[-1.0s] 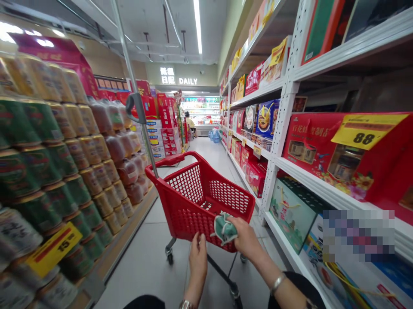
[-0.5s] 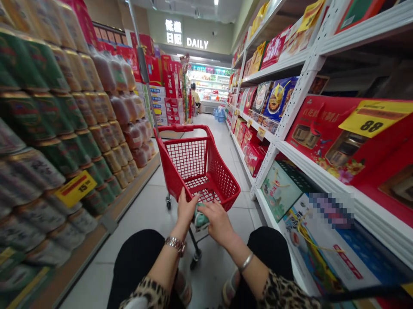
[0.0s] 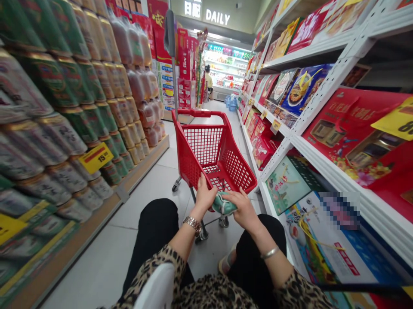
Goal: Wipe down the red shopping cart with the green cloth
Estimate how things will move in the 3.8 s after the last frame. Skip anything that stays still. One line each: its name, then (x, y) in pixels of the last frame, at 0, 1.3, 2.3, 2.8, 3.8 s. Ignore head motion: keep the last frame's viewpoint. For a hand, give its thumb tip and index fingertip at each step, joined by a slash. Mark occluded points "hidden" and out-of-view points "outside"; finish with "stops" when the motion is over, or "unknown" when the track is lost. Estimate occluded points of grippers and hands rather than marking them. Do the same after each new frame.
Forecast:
green cloth: (223, 204) (216, 212) (231, 216) (215, 216) (203, 213)
right hand: (233, 207)/(220, 198) (221, 220)/(210, 209) (241, 220)/(229, 211) (221, 218)/(213, 213) (209, 215)/(201, 208)

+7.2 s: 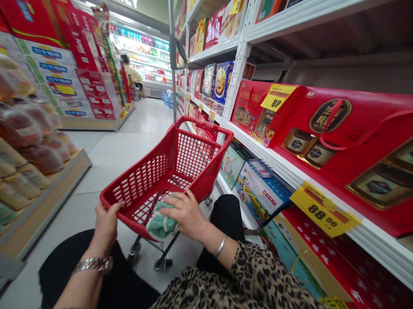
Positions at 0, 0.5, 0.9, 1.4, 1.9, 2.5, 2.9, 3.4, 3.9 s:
red shopping cart: (169, 180) (173, 180) (176, 179) (180, 179) (180, 180) (182, 177) (184, 179) (185, 176) (187, 176)
green cloth: (162, 221) (179, 208) (202, 180) (213, 169) (187, 205) (150, 241) (155, 239) (180, 216) (218, 173)
right hand: (167, 217)/(158, 213) (185, 201)/(175, 198) (211, 178)/(200, 174) (220, 169)/(210, 164) (199, 200)/(182, 197) (158, 237)/(139, 240) (163, 234)/(145, 236) (192, 211)/(173, 212) (222, 171)/(214, 168)

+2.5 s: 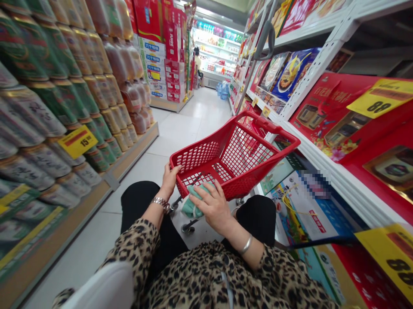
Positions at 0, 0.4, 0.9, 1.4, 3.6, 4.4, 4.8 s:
green cloth: (195, 202) (199, 202) (220, 193) (262, 169) (229, 180) (272, 157) (273, 156)
left hand: (180, 165)/(175, 162) (188, 171)/(179, 171) (194, 179)/(191, 173) (194, 181)/(191, 171) unknown
right hand: (201, 202)/(189, 198) (205, 201)/(193, 197) (230, 194)/(215, 187) (267, 169)/(258, 163) (238, 180)/(223, 172) (278, 155)/(269, 149) (279, 157)/(271, 150)

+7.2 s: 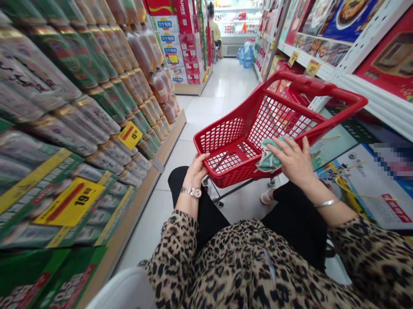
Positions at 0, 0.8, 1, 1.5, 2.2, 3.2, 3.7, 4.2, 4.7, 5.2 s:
red shopping cart: (261, 136) (245, 139) (244, 138) (246, 138) (256, 130) (249, 130) (258, 122) (258, 117) (253, 116) (253, 117)
green cloth: (271, 155) (316, 123) (308, 124) (260, 148) (214, 171) (259, 146) (269, 136) (269, 136) (242, 146) (231, 149)
left hand: (212, 154)/(206, 149) (213, 153)/(207, 146) (211, 150)/(205, 145) (210, 149)/(204, 142) (211, 148)/(205, 145) (208, 145)/(204, 142) (213, 141)/(209, 137) (216, 138)/(213, 132) stops
right hand: (282, 155)/(268, 146) (335, 119)/(315, 111) (325, 124)/(306, 113) (273, 146)/(256, 137) (219, 169)/(210, 165) (267, 143)/(254, 136) (275, 134)/(266, 129) (271, 138)/(263, 130) (249, 147)/(236, 140) (237, 149)/(226, 145)

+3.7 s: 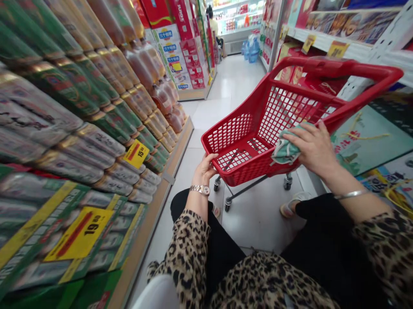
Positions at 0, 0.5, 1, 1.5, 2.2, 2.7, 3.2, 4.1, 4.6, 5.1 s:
red shopping cart: (272, 129) (271, 124) (266, 123) (265, 124) (261, 124) (263, 126) (262, 126) (269, 125) (257, 133) (249, 132)
green cloth: (287, 146) (288, 146) (255, 161) (241, 167) (268, 155) (283, 147) (298, 140) (237, 167) (261, 161) (291, 129)
left hand: (220, 155)/(215, 150) (223, 152)/(219, 144) (223, 150)/(221, 143) (222, 149)/(221, 145) (225, 150)/(221, 143) (225, 150)/(222, 142) (225, 150)/(221, 142) (220, 148)/(217, 143) (217, 150)/(217, 146) unknown
right hand: (296, 143)/(282, 137) (291, 148)/(279, 139) (263, 162)/(247, 154) (248, 166)/(234, 162) (278, 158)/(261, 147) unknown

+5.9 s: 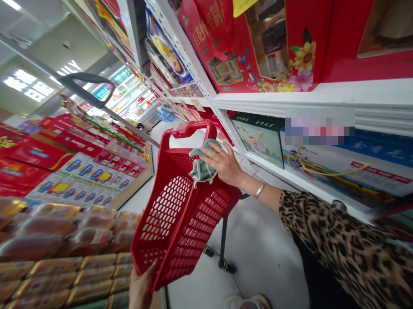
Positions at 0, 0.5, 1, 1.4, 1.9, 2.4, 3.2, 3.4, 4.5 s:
red shopping cart: (183, 210) (179, 208) (179, 216) (173, 217) (176, 218) (176, 222) (173, 225) stops
green cloth: (205, 163) (219, 186) (207, 165) (205, 195) (194, 178) (205, 162) (193, 177) (189, 181) (180, 183)
left hand: (160, 261)/(152, 259) (155, 255)/(151, 252) (153, 258)/(146, 256) (140, 259)/(135, 261) (154, 239)/(157, 244) (149, 251)/(153, 255) (141, 265)/(144, 268) (143, 264)/(146, 267) (148, 262)/(155, 266)
right hand: (212, 161)/(198, 158) (221, 187)/(215, 189) (213, 163)/(200, 159) (207, 200)/(201, 201) (197, 180)/(189, 179) (211, 155)/(198, 149) (192, 182)/(179, 177) (186, 191)/(175, 188) (191, 185)/(179, 180)

